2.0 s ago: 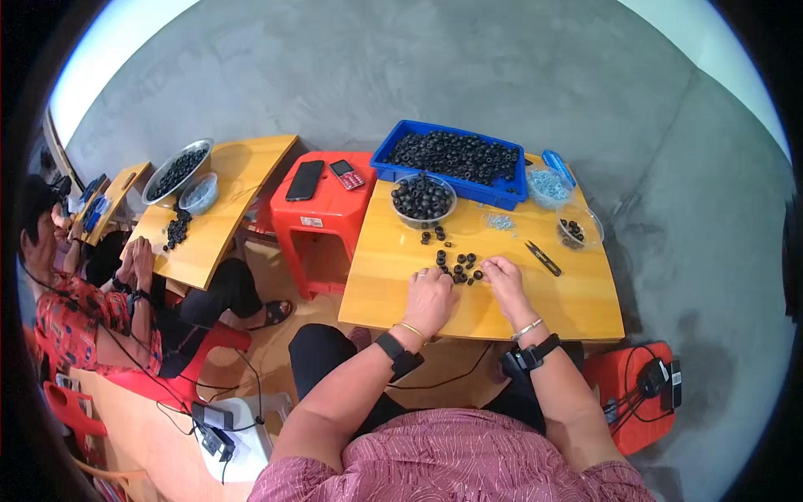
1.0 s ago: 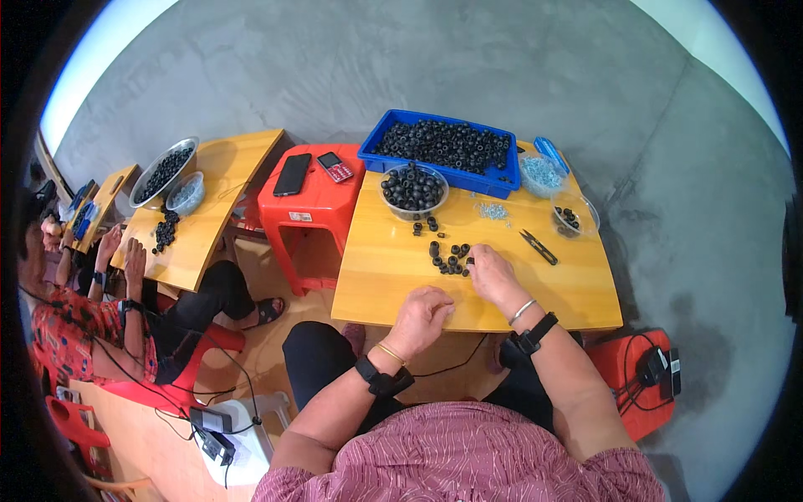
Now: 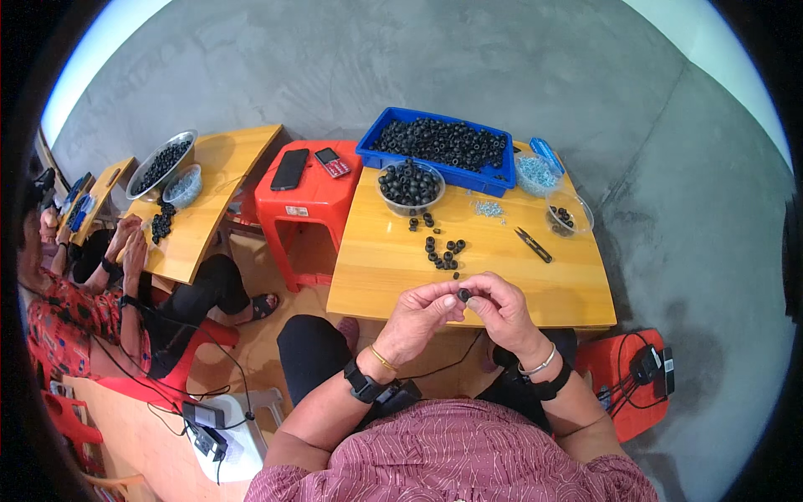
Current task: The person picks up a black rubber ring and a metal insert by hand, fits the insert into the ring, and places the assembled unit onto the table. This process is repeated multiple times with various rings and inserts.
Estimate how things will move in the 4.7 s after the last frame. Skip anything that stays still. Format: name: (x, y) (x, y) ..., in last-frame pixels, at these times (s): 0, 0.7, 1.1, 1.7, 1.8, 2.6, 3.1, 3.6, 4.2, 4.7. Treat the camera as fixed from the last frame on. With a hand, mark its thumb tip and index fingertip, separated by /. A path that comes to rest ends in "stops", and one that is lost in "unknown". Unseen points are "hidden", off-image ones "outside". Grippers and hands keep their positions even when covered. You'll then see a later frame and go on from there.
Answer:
black rubber ring: (463, 295) (436, 296) (439, 296) (428, 285) (429, 285) (431, 284) (449, 294) (457, 306) (465, 316) (458, 315)
small metal spring insert: hidden hidden hidden hidden hidden (472, 258) (485, 290) (487, 303) (467, 307) hidden
left hand: (449, 298)/(461, 288) (434, 295)/(438, 296) (434, 295)/(441, 293) (423, 281)/(435, 277) (424, 281)/(436, 277) (425, 283)/(433, 284) (442, 292)/(455, 285) (448, 304)/(464, 299) (454, 312)/(471, 306) (448, 304)/(461, 312)
right hand: (471, 300)/(466, 286) (518, 235)/(520, 234) (504, 230)/(506, 226) (505, 258)/(506, 247) (505, 259)/(506, 250) (473, 262)/(470, 258) (487, 294)/(481, 286) (490, 306)/(485, 301) (476, 308)/(474, 300) (470, 315)/(462, 305)

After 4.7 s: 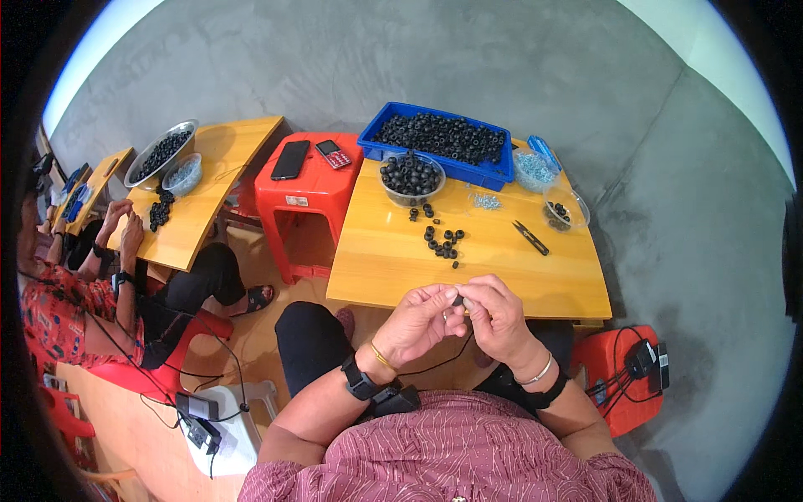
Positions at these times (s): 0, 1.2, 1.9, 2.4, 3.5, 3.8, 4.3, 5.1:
black rubber ring: (458, 300) (454, 301) (443, 301) (422, 290) (439, 292) (444, 295) (445, 297) (450, 305)
small black plug insert: (455, 265) (455, 265) (455, 265) (457, 267) (468, 279) (464, 292) (455, 300) (456, 307)
left hand: (448, 289)/(461, 297) (446, 300)/(460, 293) (438, 299)/(448, 297) (413, 287)/(428, 286) (432, 290)/(445, 286) (438, 295)/(451, 290) (437, 295)/(448, 292) (443, 302)/(452, 301)
right hand: (470, 300)/(462, 289) (465, 296)/(461, 288) (466, 304)/(462, 294) (462, 267)/(459, 258) (472, 281)/(460, 276) (472, 293)/(467, 287) (461, 302)/(461, 294) (461, 309)/(464, 306)

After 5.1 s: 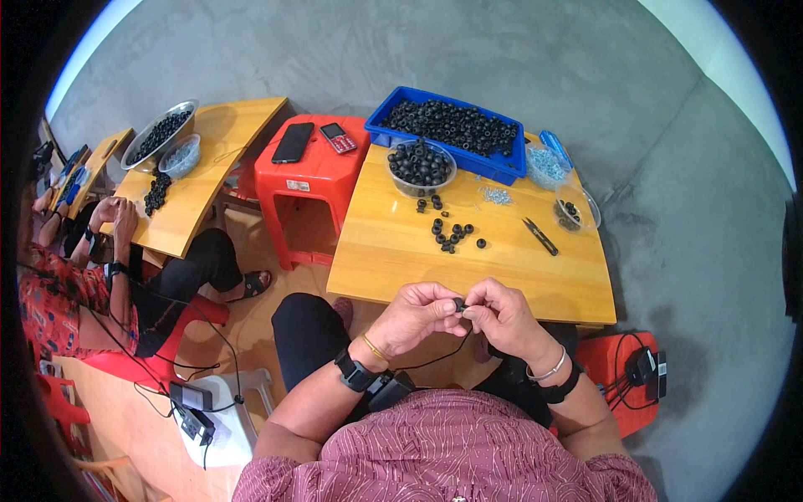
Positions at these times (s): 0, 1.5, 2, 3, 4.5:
right hand: (469, 309)/(473, 306) (466, 323)/(469, 311) (464, 320)/(457, 300) (461, 311)/(455, 296) (463, 326)/(455, 303)

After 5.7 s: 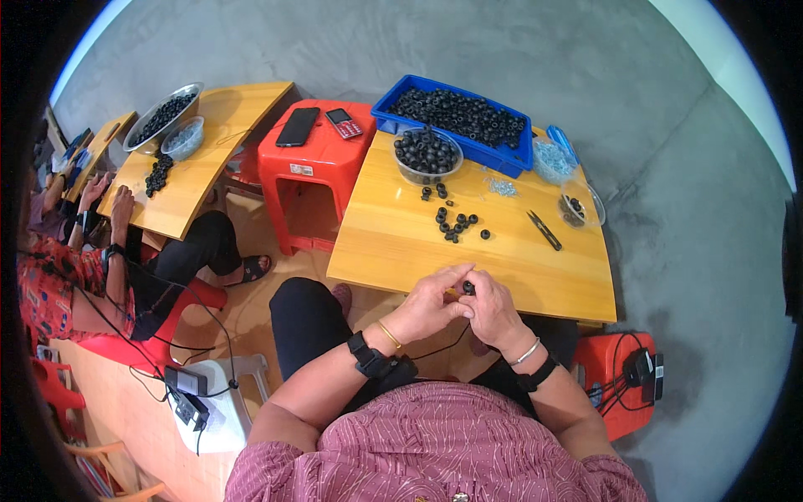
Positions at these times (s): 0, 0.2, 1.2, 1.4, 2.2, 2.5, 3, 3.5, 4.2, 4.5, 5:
black rubber ring: (468, 287) (463, 284) (464, 284) (462, 282) (517, 251) (574, 197) hidden hidden hidden hidden hidden
black rubber ring: (486, 233) (486, 233) (486, 233) (486, 233) (486, 233) (486, 233) (481, 233) (441, 267) (438, 263) (440, 268) (448, 280)
small metal spring insert: hidden hidden hidden hidden hidden hidden hidden hidden hidden (493, 261) (481, 285)
left hand: (469, 309)/(475, 266) (463, 302)/(468, 265) (457, 279)/(464, 281) (455, 280)/(462, 279) (451, 284)/(459, 286) (443, 271)/(452, 272) (443, 275)/(452, 275) (437, 269)/(446, 275) (432, 261)/(449, 262) (430, 262)/(451, 263) (438, 268)/(460, 268)
right hand: (461, 299)/(466, 279) (459, 292)/(463, 278) (479, 280)/(467, 270) (484, 284)/(483, 280) (518, 260)/(519, 251) (571, 201)/(577, 188) (479, 245)/(478, 235) (486, 231)/(484, 227) (497, 214)/(497, 210) (498, 256)/(493, 256) (484, 283)/(476, 278)

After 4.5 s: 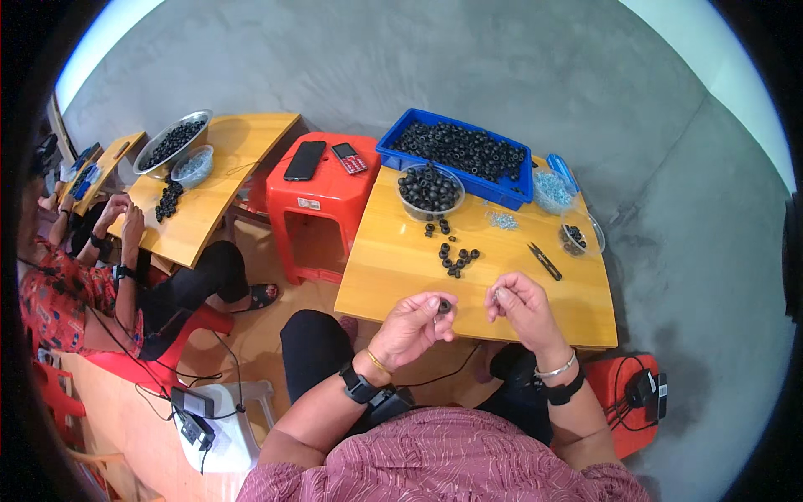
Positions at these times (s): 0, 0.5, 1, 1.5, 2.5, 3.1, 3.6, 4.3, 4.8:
black rubber ring: (443, 306) (451, 318) (455, 327) (461, 333) (457, 333) (439, 309) (432, 304) (465, 325) (462, 323)
small metal spring insert: (494, 296) (482, 320) (479, 322) (473, 328) hidden hidden hidden hidden hidden
small black plug insert: (457, 274) (457, 274) (457, 274) (457, 274) (457, 274) (457, 274) (471, 277) (487, 319) (481, 322)
left hand: (434, 298)/(455, 299) (442, 304)/(463, 304) (453, 325)/(457, 316) (461, 333)/(462, 321) (458, 329)/(465, 322) (442, 315)/(448, 311) (434, 308)/(443, 303) (454, 320)/(468, 314) (455, 319)/(466, 312)
right hand: (500, 291)/(495, 292) (486, 318)/(478, 313) (483, 321)/(480, 313) (478, 327)/(476, 320) (470, 336)/(461, 315) (472, 285)/(478, 277) (475, 283)/(476, 274) (490, 325)/(490, 316) (486, 324)/(490, 313)

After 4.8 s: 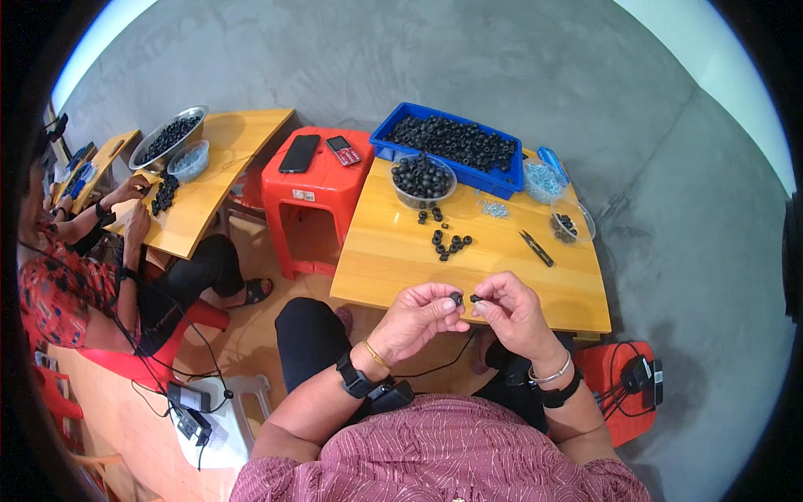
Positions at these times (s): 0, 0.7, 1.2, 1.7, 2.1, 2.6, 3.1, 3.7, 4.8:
black rubber ring: (455, 299) (456, 304) (457, 308) (457, 310) (458, 318) (462, 313) (463, 316) (474, 304) (460, 299)
small black plug insert: (474, 299) (464, 306) (464, 310) (463, 312) (464, 321) (467, 315) (471, 313) (475, 311) hidden
left hand: (448, 300)/(459, 293) (449, 306)/(458, 300) (453, 310)/(459, 303) (454, 311)/(460, 305) (453, 316)/(461, 316) (452, 305)/(461, 311) (461, 313)/(475, 319) (464, 324)/(470, 291) (464, 316)/(465, 293)
right hand: (479, 304)/(483, 293) (471, 311)/(475, 306) (473, 314)/(474, 312) (466, 315)/(470, 316) (461, 327)/(468, 320) (463, 323)/(458, 300) (460, 324)/(458, 302) (467, 315)/(471, 293) (459, 306)/(457, 291)

